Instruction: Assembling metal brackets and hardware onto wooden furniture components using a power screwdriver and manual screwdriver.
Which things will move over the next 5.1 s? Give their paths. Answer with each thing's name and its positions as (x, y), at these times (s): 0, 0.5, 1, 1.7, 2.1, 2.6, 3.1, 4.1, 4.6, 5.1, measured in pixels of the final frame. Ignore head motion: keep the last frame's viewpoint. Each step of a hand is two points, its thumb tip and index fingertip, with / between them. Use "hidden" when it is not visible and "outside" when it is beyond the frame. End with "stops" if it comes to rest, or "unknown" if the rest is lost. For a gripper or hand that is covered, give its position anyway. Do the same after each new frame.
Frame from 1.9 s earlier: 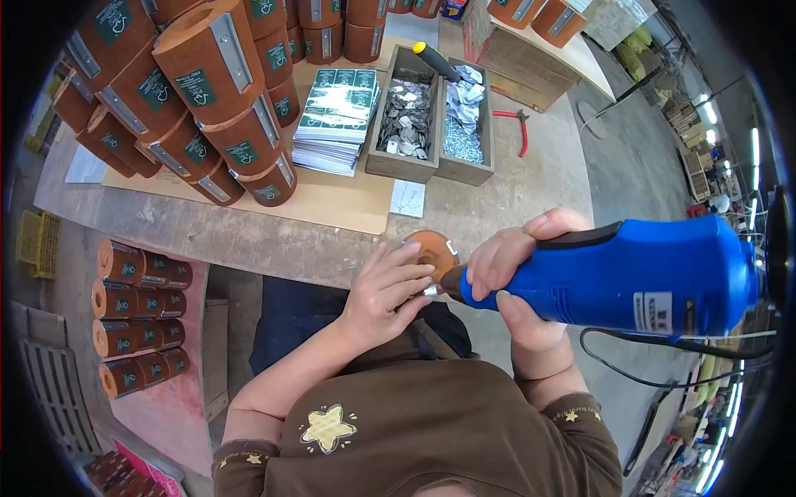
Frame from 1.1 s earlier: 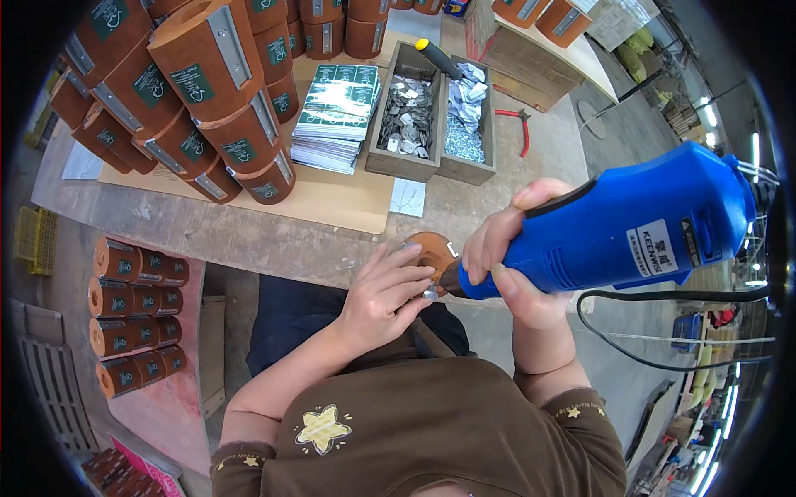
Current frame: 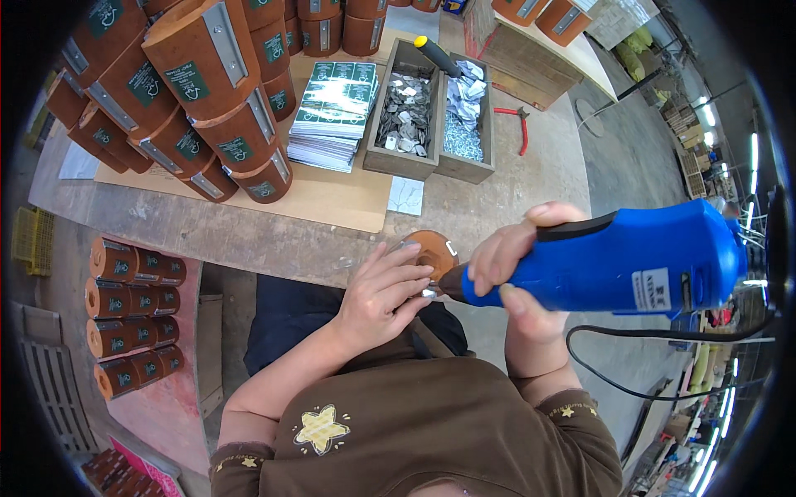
blue power screwdriver: (603, 265) (598, 237) (602, 241) (603, 240) (605, 241) (624, 260) (631, 275) (643, 269) (655, 284) (664, 302)
brown wooden cylinder with metal rails: (427, 258) (427, 260) (440, 262) (432, 259) (422, 244) (452, 233) stops
small silver screw: hidden hidden hidden hidden hidden hidden hidden (479, 241) (484, 264) (482, 285)
left hand: (422, 298)/(422, 284) (417, 298)/(425, 282) (435, 256)/(432, 193) (431, 301)/(397, 219) (400, 287)/(392, 182) (475, 131)/(476, 124) (459, 139)/(459, 143) (471, 244)/(476, 240) (475, 265)/(474, 270) (475, 284)/(468, 292)
right hand: (504, 295)/(540, 199) (617, 235)/(615, 188) (614, 241)/(610, 199) (612, 241)/(611, 198) (611, 243)/(611, 199) (628, 264)/(633, 217) (633, 278)/(642, 232) (670, 284)/(682, 224) (671, 305)/(697, 233) (650, 339)/(701, 260)

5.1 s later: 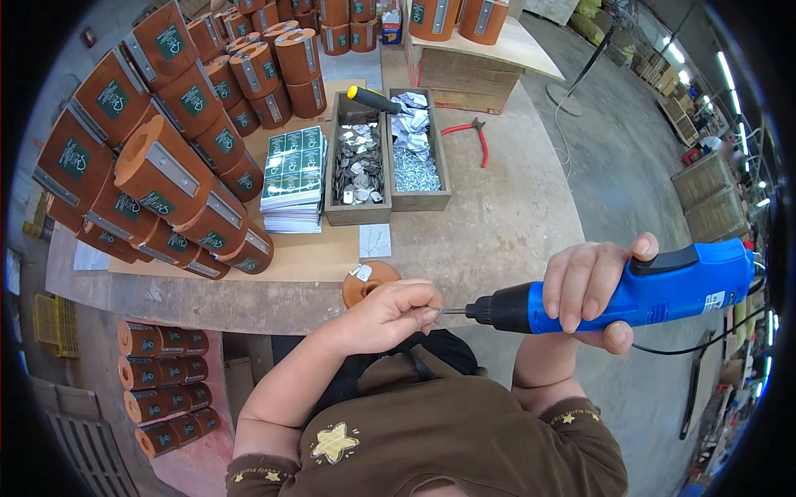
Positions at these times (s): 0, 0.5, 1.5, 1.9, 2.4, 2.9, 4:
blue power screwdriver: (616, 293) (615, 278) (606, 274) (602, 271) (599, 270) (595, 260) (612, 278)
brown wooden cylinder with metal rails: (369, 283) (379, 288) (385, 287) stops
small silver screw: (442, 312) (449, 284) (452, 286) (451, 283) (452, 284) (455, 278) (474, 288)
left hand: (434, 312)/(429, 321) (405, 312)/(387, 277) (363, 316)/(377, 293) (381, 327)/(377, 284) (383, 291)/(358, 255) (372, 270)/(364, 235) (356, 193)/(354, 186)
right hand: (609, 336)/(654, 231) (643, 299)/(663, 220) (637, 290)/(649, 214) (633, 283)/(644, 208) (628, 281)/(638, 210) (622, 269)/(628, 204) (641, 288)/(652, 223)

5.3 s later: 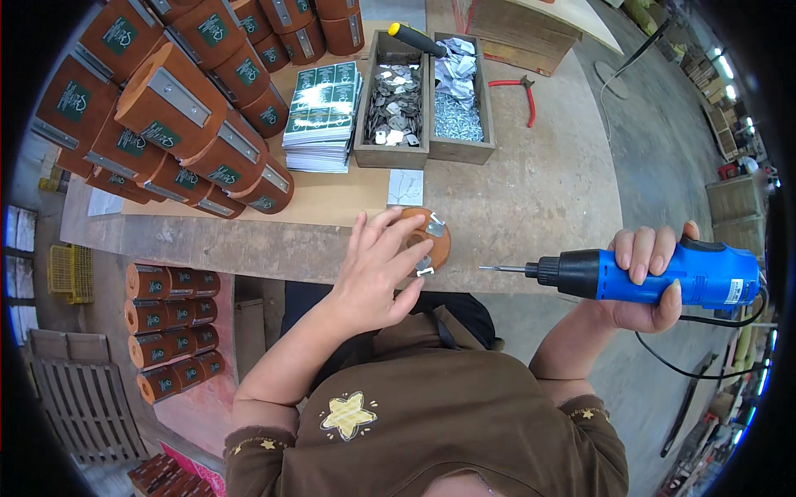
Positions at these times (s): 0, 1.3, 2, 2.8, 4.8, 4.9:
blue power screwdriver: (647, 276) (631, 273) (598, 263) (567, 254) (544, 215) (544, 213)
small silver screw: (488, 267) (467, 277) (418, 277) (374, 271) hidden hidden
small metal plate: (422, 263) (403, 262) (406, 264) stops
left hand: (415, 279)/(426, 246) (392, 272)/(402, 250) stops
right hand: (676, 295)/(696, 215) (659, 294)/(678, 204) (618, 285)/(642, 169) (512, 277)/(558, 145) (412, 252)/(435, 161) (412, 250)/(437, 159)

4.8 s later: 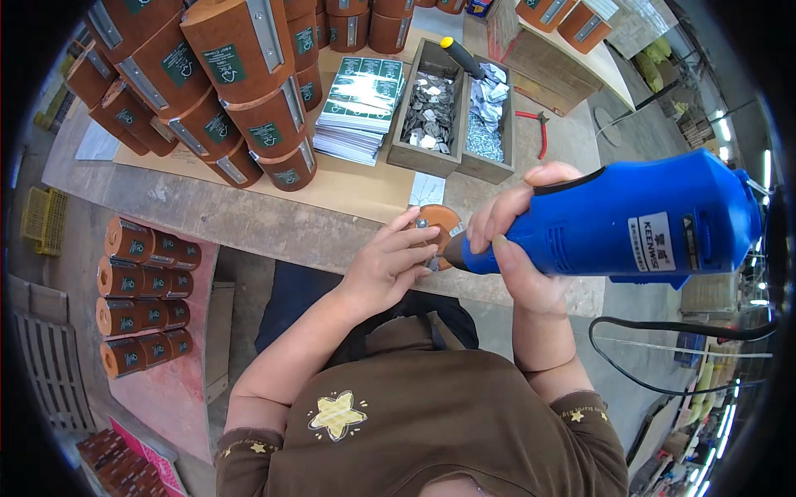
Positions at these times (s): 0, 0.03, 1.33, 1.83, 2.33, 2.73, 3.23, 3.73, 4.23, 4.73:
blue power screwdriver: (603, 226) (603, 225) (601, 224) (564, 248) (553, 237) (549, 232) (548, 228) (550, 231) (551, 236) (550, 240)
brown wooden cylinder with metal rails: (437, 236) (437, 236) (437, 236) (433, 240) (433, 237) (431, 239) (429, 243) (482, 57) outside outside
right hand: (488, 242)/(527, 169) (488, 240)/(528, 169) (620, 221)/(616, 177) (577, 235)/(570, 220) (561, 224)/(555, 209) (557, 217)/(551, 204) (553, 220)/(546, 206) (553, 222)/(547, 209) (553, 228)/(548, 216) (552, 233)/(548, 221)

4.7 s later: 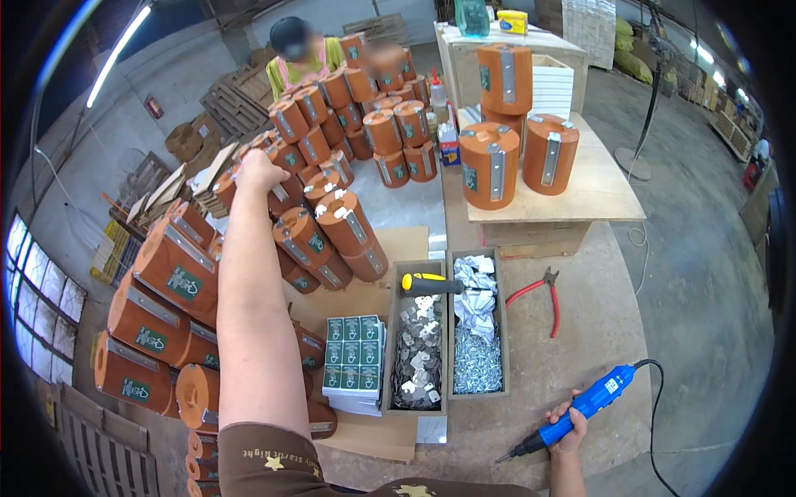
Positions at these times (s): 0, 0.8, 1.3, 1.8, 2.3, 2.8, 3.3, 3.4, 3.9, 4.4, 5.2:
blue power screwdriver: (576, 414) (580, 411) (572, 403) (578, 400) (576, 401) (574, 410) (576, 408) (575, 407) (575, 408) (574, 405) (601, 430)
brown wooden cylinder with metal rails: (280, 159) (272, 180) stops
brown wooden cylinder with metal rails: (203, 398) (203, 398) (203, 398) (211, 403) (214, 432) (443, 485) stops
left hand: (284, 176)/(263, 161) (418, 145)/(400, 129) (238, 463)/(215, 468) (233, 414)/(195, 403) (233, 443)/(197, 440) outside/(436, 495) (449, 458)/(442, 442) (468, 406)/(465, 393) (479, 369)/(478, 356) (477, 359)/(481, 352) (444, 421)/(448, 414)
right hand: (574, 410)/(576, 390) (577, 405)/(579, 387) (576, 393)/(576, 377) (581, 390)/(579, 376) (578, 392)/(577, 377) (578, 399)/(576, 382) (579, 398)/(577, 382) (578, 398)/(577, 381) (576, 399)/(575, 382) (576, 397)/(575, 380) (615, 426)/(618, 387)

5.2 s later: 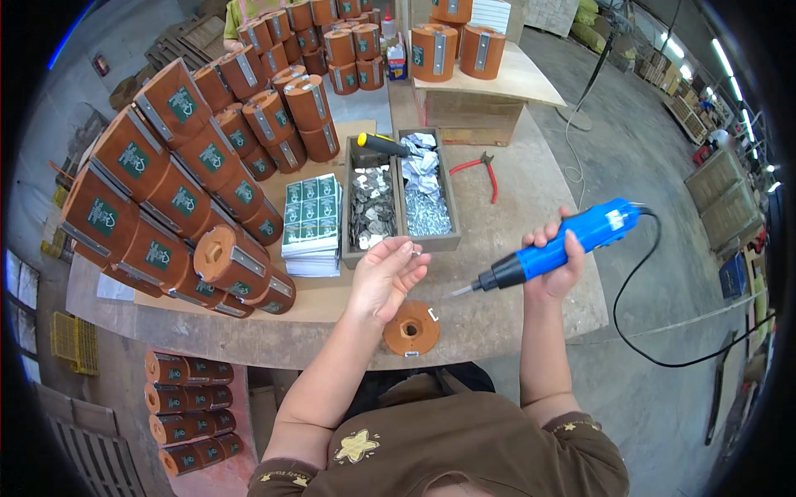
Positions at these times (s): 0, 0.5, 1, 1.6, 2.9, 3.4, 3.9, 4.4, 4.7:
blue power screwdriver: (556, 248) (582, 290) (588, 303) (587, 286) (588, 308) (609, 315) (607, 319) (607, 319) (595, 316)
small silver screw: (415, 252) (420, 269) (426, 279) (435, 308) (448, 324) (451, 331) (459, 328) (465, 326) (453, 331)
left hand: (405, 244)/(407, 239) (406, 262)/(409, 259) (413, 275)/(414, 269) (425, 304)/(426, 293) (441, 317)/(441, 329) (395, 230)/(388, 227) (390, 243)/(380, 235) (393, 296)/(394, 290) (392, 352)/(403, 346)
right hand: (568, 236)/(561, 210) (598, 300)/(626, 229) (595, 322)/(628, 244) (600, 299)/(613, 219) (605, 326)/(627, 244) (632, 335)/(653, 255) (639, 334)/(656, 258) (639, 333)/(655, 258) (630, 326)/(640, 251)

